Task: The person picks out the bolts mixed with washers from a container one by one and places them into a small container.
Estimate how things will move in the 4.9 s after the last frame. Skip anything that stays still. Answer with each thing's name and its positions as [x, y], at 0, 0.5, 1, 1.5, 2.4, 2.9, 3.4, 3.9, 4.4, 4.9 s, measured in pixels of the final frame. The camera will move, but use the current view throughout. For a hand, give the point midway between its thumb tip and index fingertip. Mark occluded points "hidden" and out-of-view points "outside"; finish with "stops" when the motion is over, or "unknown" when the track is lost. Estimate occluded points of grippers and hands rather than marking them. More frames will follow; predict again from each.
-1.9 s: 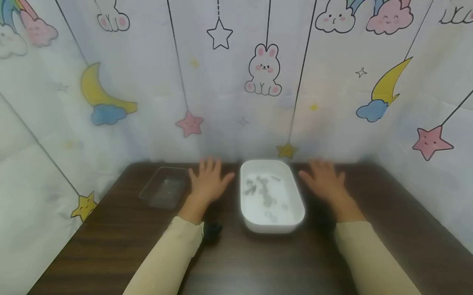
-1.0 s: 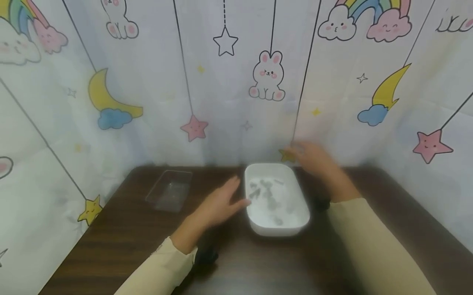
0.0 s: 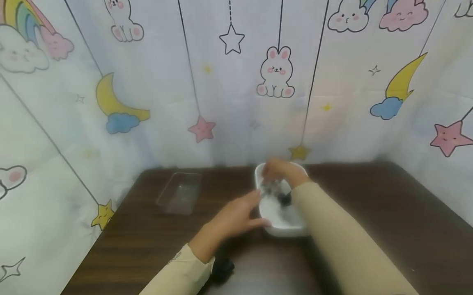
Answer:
small clear plastic container: [180, 193] [180, 193] [180, 193] [180, 193] [180, 193] [180, 193] [180, 193] [190, 194] [202, 193] [205, 192]
small silver bolt: hidden hidden hidden hidden [259, 168] [254, 161] [223, 164] [204, 177] [203, 185] [200, 199]
left hand: [269, 208] [269, 207] [269, 207] [269, 207] [268, 206] [230, 195] [173, 186] [182, 196] [192, 197] [195, 195]
right hand: [265, 182] [265, 184] [264, 187] [266, 186] [261, 168] [254, 158] [222, 164] [206, 180] [204, 187] [203, 198]

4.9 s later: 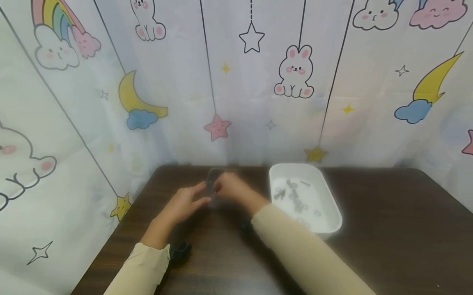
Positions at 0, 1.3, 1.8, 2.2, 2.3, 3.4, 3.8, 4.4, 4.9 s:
small silver bolt: [214, 196] hidden [217, 205] stops
left hand: [210, 192] [210, 192] [211, 191] [210, 189] [212, 188] [283, 209] stops
right hand: [217, 196] [216, 199] [220, 186] [237, 166] [248, 161] [293, 179] [298, 182] [306, 184] [300, 185]

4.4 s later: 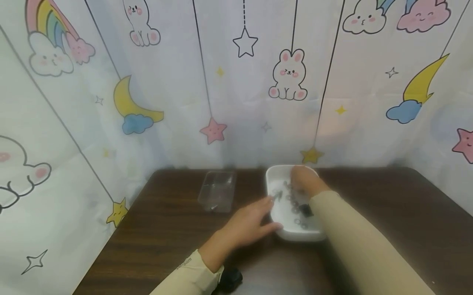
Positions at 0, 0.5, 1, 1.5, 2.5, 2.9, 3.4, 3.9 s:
small silver bolt: hidden hidden hidden [285, 190] [276, 177] [270, 172] [258, 167] [233, 175]
left hand: [280, 213] [280, 212] [280, 212] [281, 212] [280, 212] [274, 207] [239, 190] [212, 186]
right hand: [302, 185] [297, 187] [287, 186] [293, 193] [276, 176] [272, 172] [258, 166] [234, 175]

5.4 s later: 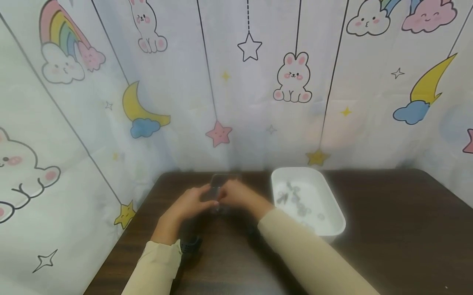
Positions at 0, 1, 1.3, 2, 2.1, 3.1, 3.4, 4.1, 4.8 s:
right hand: [220, 204] [219, 203] [219, 201] [240, 176] [246, 172] [284, 182] [288, 185] [293, 192] [287, 181]

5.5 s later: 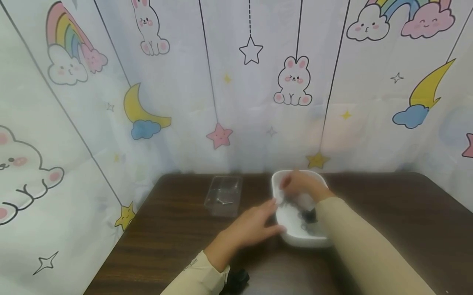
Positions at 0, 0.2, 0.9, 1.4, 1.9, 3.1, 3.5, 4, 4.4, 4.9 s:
small silver bolt: hidden hidden [282, 196] [280, 189] [279, 180] [259, 172] [250, 176] [237, 179] [224, 185] [217, 198]
left hand: [285, 214] [285, 214] [285, 215] [285, 215] [285, 215] [282, 214] [243, 196] [218, 192] stops
right hand: [286, 192] [288, 197] [286, 198] [282, 186] [281, 179] [261, 176] [251, 175] [239, 176] [225, 187] [219, 202]

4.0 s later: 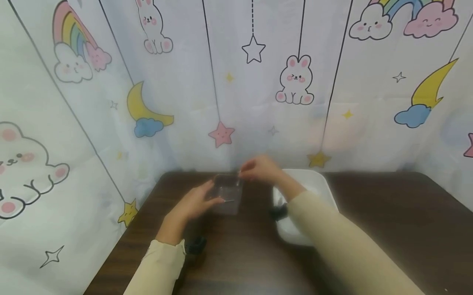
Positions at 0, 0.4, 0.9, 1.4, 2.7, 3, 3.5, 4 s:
small silver bolt: [239, 176] [226, 182] [220, 195] [221, 197] [220, 202] [226, 198] stops
right hand: [241, 174] [227, 184] [221, 200] [218, 203] [219, 204] [219, 204] [219, 197] [236, 184]

